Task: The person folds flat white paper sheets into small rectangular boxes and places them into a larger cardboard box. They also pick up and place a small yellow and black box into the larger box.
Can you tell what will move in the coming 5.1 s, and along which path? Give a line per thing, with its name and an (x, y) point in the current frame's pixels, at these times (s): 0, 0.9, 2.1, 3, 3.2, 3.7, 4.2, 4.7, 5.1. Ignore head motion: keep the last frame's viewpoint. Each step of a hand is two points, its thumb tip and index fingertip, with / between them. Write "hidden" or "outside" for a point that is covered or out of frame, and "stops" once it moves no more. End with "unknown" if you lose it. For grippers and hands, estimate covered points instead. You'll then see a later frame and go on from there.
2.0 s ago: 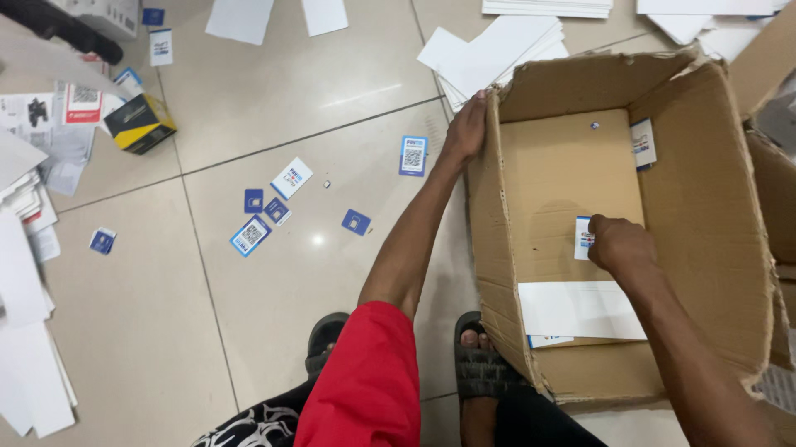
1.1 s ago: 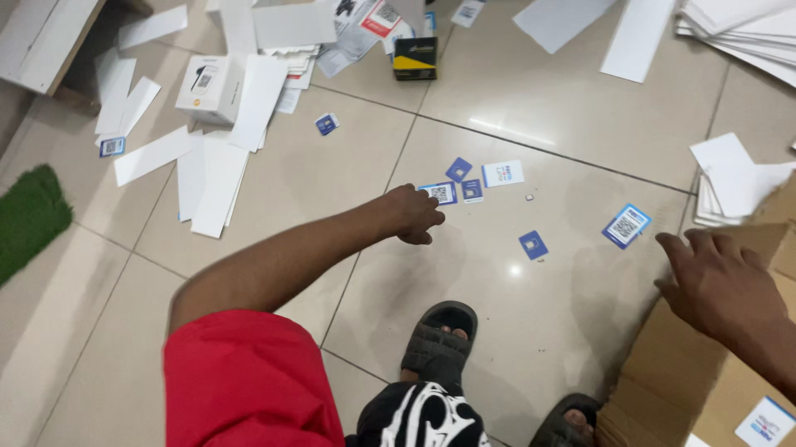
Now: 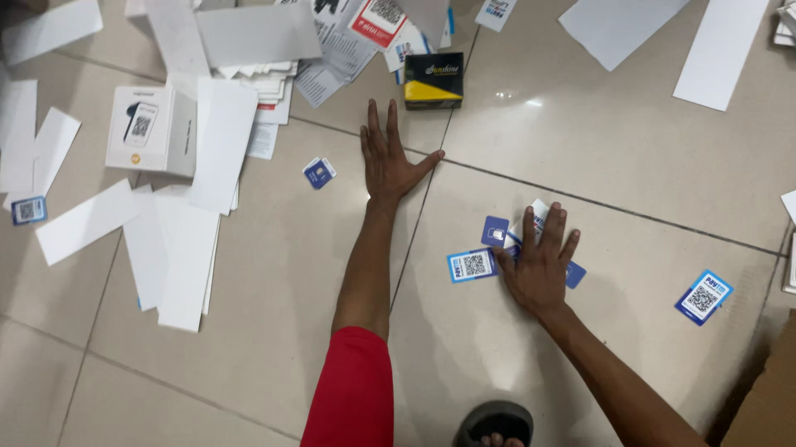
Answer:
small yellow and black box: (434, 81) (462, 123) (511, 242) (579, 213) (638, 206) (795, 155) outside outside outside
large open cardboard box: (769, 404) (769, 404) outside outside stops
white Paytm UPI card: (532, 223) (565, 264) stops
blue SIM card: (572, 273) (586, 301) stops
left hand: (443, 156)/(391, 100) (454, 160)/(436, 112) (502, 271)/(486, 219) (542, 264)/(572, 183) (610, 249)/(642, 173) (759, 188)/outside (778, 187)/outside (760, 192)/outside outside
right hand: (496, 247)/(533, 208) (606, 263)/(616, 213) (762, 410)/outside outside outside outside outside outside outside

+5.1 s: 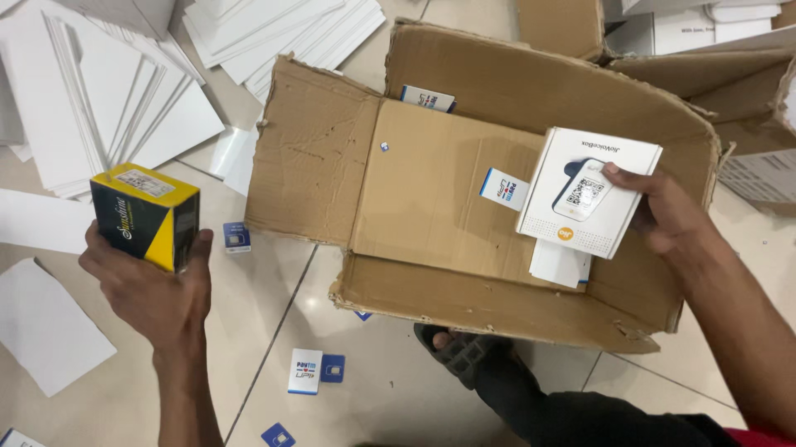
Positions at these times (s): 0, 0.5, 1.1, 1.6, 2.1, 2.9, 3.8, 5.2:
small yellow and black box: (147, 215) (532, 234) (554, 283) (549, 273) (420, 244) (254, 286) (260, 273) (232, 284)
white product box: (588, 191) (622, 180) (614, 197) (612, 210) stops
white product box: (139, 15) (139, 15) (139, 15) (139, 15) (139, 15) (139, 15) (116, 49) (611, 311)
left hand: (214, 234)/(107, 225) (536, 280)/(531, 195) (539, 289)/(539, 218) (521, 315)/(531, 292) (364, 301)/(362, 277) (181, 305)/(155, 298) (187, 283)/(164, 281) (604, 313)/(576, 271)
right hand: (606, 169)/(599, 161) (661, 167)/(666, 146) (620, 221)/(659, 185) (562, 308)/(573, 274) (413, 308)/(417, 242) (184, 331)/(168, 293) (127, 72)/outside (665, 336)/(666, 293)

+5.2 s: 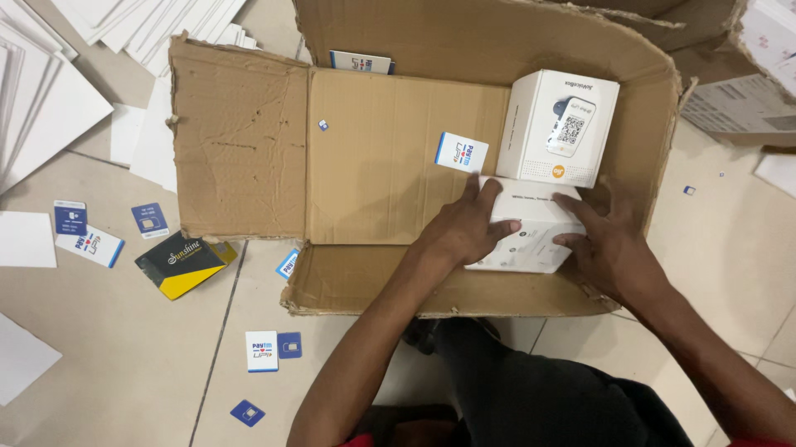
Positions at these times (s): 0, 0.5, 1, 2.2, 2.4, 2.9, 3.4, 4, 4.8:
small yellow and black box: (185, 262) (185, 262) (185, 262) (43, 262) (51, 264) (30, 265) outside outside outside
white product box: (527, 226) (535, 216) stops
white product box: outside outside outside outside outside outside (65, 265) (415, 192) (460, 153)
left hand: (512, 226)/(491, 193) (494, 242)/(480, 186) (320, 233)/(311, 193) outside (7, 257)/outside (5, 254)/outside outside (373, 243)/(362, 185) (356, 218)/(343, 165)
right hand: (562, 238)/(561, 200) (546, 220)/(571, 185) (379, 234)/(362, 191) outside outside outside (85, 304)/(39, 200) (433, 250)/(461, 157) (392, 223)/(375, 177)

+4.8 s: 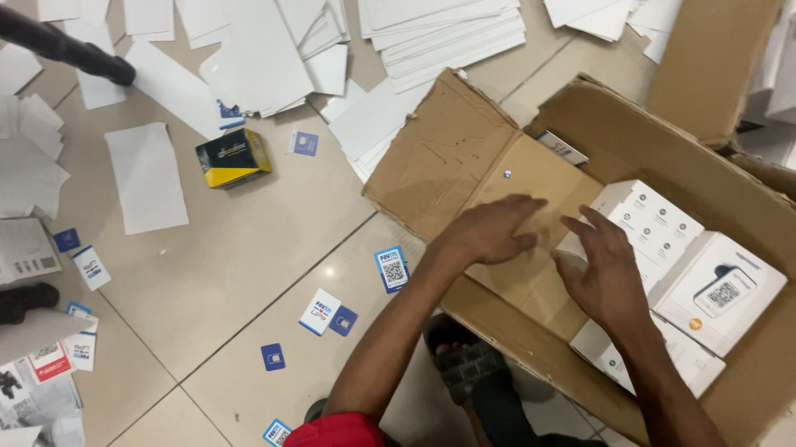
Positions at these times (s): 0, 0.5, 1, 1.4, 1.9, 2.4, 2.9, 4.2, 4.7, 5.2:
stack of flat white sheets: (379, 122) (379, 122) (379, 122) (368, 103) (369, 107) (374, 145) (307, 207) (373, 162) (623, 205) (557, 295)
left hand: (531, 240)/(538, 200) (391, 193)/(385, 170) (385, 214)/(370, 180) (379, 180)/(358, 168) (373, 180)/(354, 165) (346, 249)/(343, 239) (270, 266)/(236, 260) (313, 226)/(305, 219) (543, 248)/(527, 222) (512, 261)/(502, 258)
right hand: (557, 259)/(567, 219) (397, 133)/(374, 114) (399, 164)/(325, 110) (353, 148)/(309, 82) (336, 149)/(296, 117) (347, 205)/(308, 160) (284, 244)/(266, 243) (439, 120)/(436, 100) (733, 205)/(741, 183) (626, 345)/(643, 316)

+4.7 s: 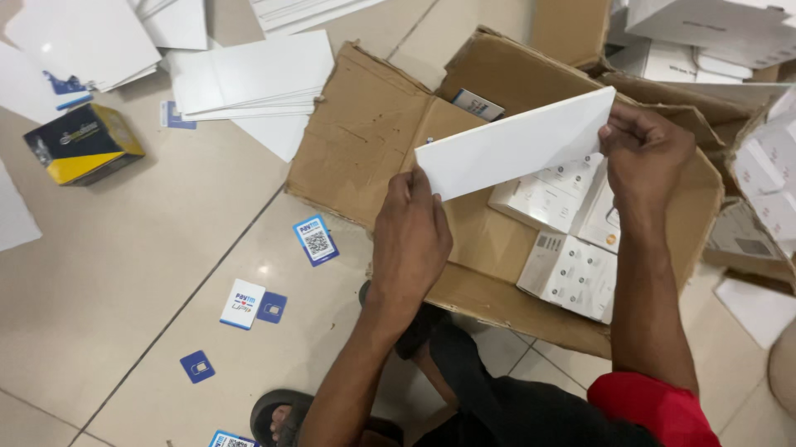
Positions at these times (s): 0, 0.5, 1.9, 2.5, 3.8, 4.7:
stack of flat white sheets: (515, 144) (465, 245) (466, 244) (475, 253) stops
stack of flat white sheets: (251, 77) (251, 77) (251, 77) (241, 81) (211, 106) (180, 137)
left hand: (437, 199)/(419, 174) (421, 216)/(412, 215) (346, 208)/(346, 187) (243, 189)/(229, 174) (237, 142)/(202, 137) (176, 193)/(140, 180)
right hand: (604, 130)/(608, 108) (533, 276)/(545, 247) (431, 245)/(429, 216) (240, 137)/(220, 54) (190, 115)/(196, 84) (209, 114)/(206, 65)

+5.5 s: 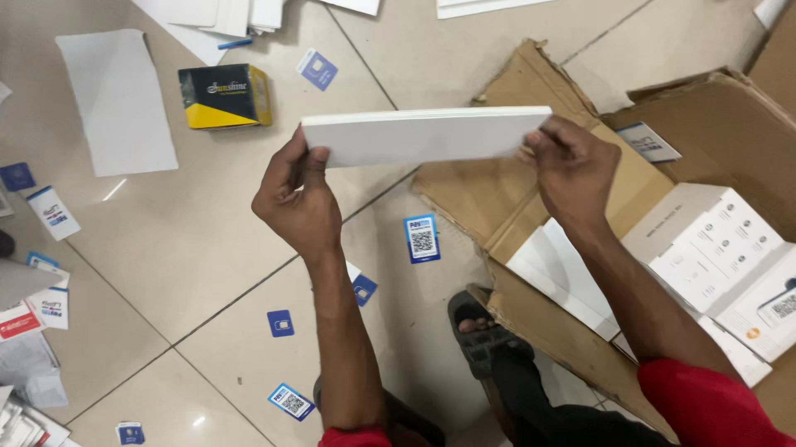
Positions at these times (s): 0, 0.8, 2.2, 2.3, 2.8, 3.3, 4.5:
stack of flat white sheets: (425, 137) (614, 284) (536, 282) stops
stack of flat white sheets: (230, 15) (230, 15) (230, 15) (230, 15) outside outside (273, 67)
left hand: (318, 149)/(303, 129) (543, 240)/(544, 217) (395, 160)/(370, 130) (372, 129)/(346, 96) outside outside (295, 196)/(256, 173)
right hand: (534, 135)/(526, 131) (632, 340)/(660, 320) (475, 225)/(471, 183) (430, 177)/(422, 129) (340, 111)/(352, 18) (358, 42)/outside (349, 115)/(341, 83)

